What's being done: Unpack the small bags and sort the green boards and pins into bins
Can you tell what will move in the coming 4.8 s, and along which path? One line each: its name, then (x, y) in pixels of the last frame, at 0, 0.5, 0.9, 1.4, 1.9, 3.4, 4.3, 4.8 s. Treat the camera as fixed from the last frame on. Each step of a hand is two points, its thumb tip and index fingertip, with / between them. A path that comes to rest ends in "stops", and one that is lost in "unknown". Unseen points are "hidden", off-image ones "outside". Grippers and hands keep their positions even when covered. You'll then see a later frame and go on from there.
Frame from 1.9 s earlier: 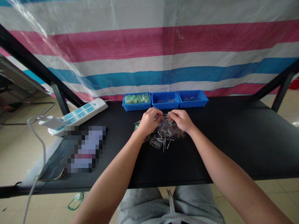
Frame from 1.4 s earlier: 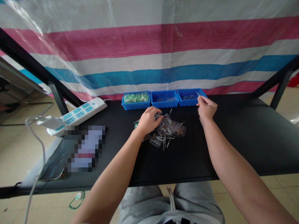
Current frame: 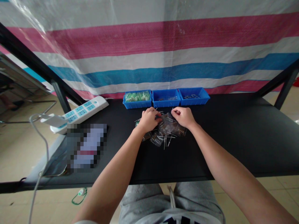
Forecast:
small clear plastic bag: hidden (165, 116) (164, 113) (166, 110) (166, 106) (171, 98) stops
left hand: (160, 119)/(161, 117) (161, 114)/(163, 113) (163, 114)/(164, 107) (163, 114)/(163, 109) (161, 111)/(159, 106) (156, 115)/(161, 113) (163, 113)/(161, 120) (161, 111)/(162, 113)
right hand: (172, 112)/(171, 114) (168, 114)/(167, 114) (168, 113)/(165, 112) (169, 116)/(164, 108) (174, 114)/(169, 107) (174, 118)/(173, 121) (168, 115)/(167, 117) (169, 110)/(169, 118)

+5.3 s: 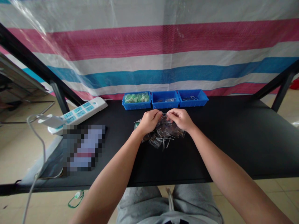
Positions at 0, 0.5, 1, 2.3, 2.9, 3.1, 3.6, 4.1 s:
small metal pin: (164, 114) (172, 105) (188, 98) hidden hidden hidden hidden hidden
left hand: (162, 112)/(160, 119) (160, 110)/(160, 109) (161, 113)/(161, 111) (157, 116)/(159, 117) (161, 112)/(160, 119) (160, 112)/(161, 117) (162, 113)/(160, 118) (161, 116)/(161, 113)
right hand: (166, 113)/(167, 118) (176, 103)/(175, 109) (189, 101)/(189, 103) (168, 120)/(170, 122) (167, 115)/(168, 117) (168, 112)/(168, 116) (167, 113)/(167, 115) (168, 111)/(170, 117)

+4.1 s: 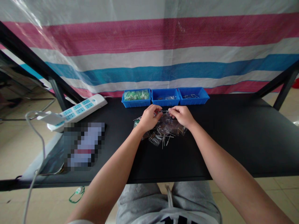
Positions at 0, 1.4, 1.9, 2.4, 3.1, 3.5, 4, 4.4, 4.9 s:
small metal pin: hidden hidden hidden hidden (164, 112) (164, 112) (170, 103) (191, 97) hidden
left hand: (161, 113)/(161, 111) (157, 114)/(161, 113) (158, 116)/(160, 117) (163, 112)/(160, 119) (162, 110)/(160, 117) (161, 110)/(160, 116) (162, 112)/(162, 109) (162, 113)/(163, 112) (158, 113)/(160, 112)
right hand: (168, 109)/(170, 115) (185, 101)/(185, 101) (167, 120)/(167, 122) (167, 116)/(167, 118) (166, 112)/(167, 117) (166, 111)/(166, 115) (174, 104)/(174, 109) (191, 97)/(191, 98) (183, 102)/(182, 101)

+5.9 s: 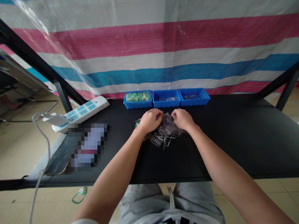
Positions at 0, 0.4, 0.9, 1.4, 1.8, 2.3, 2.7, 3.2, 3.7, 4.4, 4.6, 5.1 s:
small metal pin: hidden hidden (164, 113) (164, 114) (165, 113) (188, 96) hidden hidden hidden hidden hidden hidden
left hand: (161, 116)/(163, 116) (163, 113)/(164, 115) (162, 112)/(161, 116) (163, 110)/(159, 118) (162, 112)/(162, 116) (160, 112)/(160, 110) (162, 114)/(162, 111) (159, 114)/(161, 113) (160, 115)/(162, 114) (165, 113)/(164, 120) (165, 113)/(164, 121) (166, 115)/(163, 117)
right hand: (174, 115)/(172, 117) (171, 111)/(170, 111) (166, 114)/(165, 116) (166, 114)/(166, 116) (167, 113)/(169, 118) (189, 99)/(188, 103) (188, 100)/(188, 98) (184, 115)/(182, 114) (179, 112)/(181, 114) (170, 111)/(170, 111) (168, 112)/(167, 111) (167, 111)/(171, 118)

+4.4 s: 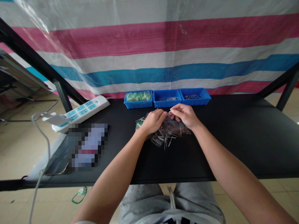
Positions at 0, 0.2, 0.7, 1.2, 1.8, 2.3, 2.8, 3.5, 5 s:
small metal pin: hidden hidden (168, 114) (167, 114) (191, 96) hidden hidden hidden hidden
left hand: (166, 113)/(165, 119) (166, 113)/(164, 121) (166, 115)/(164, 117) (164, 114)/(164, 114) (161, 113)/(162, 111) (157, 113)/(161, 110) (157, 115)/(160, 108) (159, 116)/(160, 117) (163, 112)/(163, 114)
right hand: (171, 111)/(171, 111) (169, 112)/(168, 111) (168, 111)/(172, 117) (170, 112)/(173, 117) (191, 98)/(191, 100) (187, 101)/(187, 99) (172, 113)/(170, 111) (170, 116)/(168, 115) (169, 110)/(170, 116)

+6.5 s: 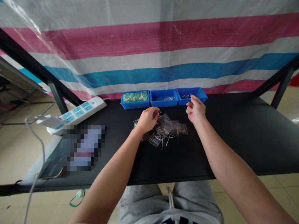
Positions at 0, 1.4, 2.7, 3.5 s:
left hand: (157, 114)/(159, 111) (154, 116)/(156, 118) (161, 110)/(160, 118) (161, 113)/(163, 112)
right hand: (191, 96)/(191, 95) (167, 115)/(165, 116) (166, 110)/(168, 115) (168, 110)/(169, 115)

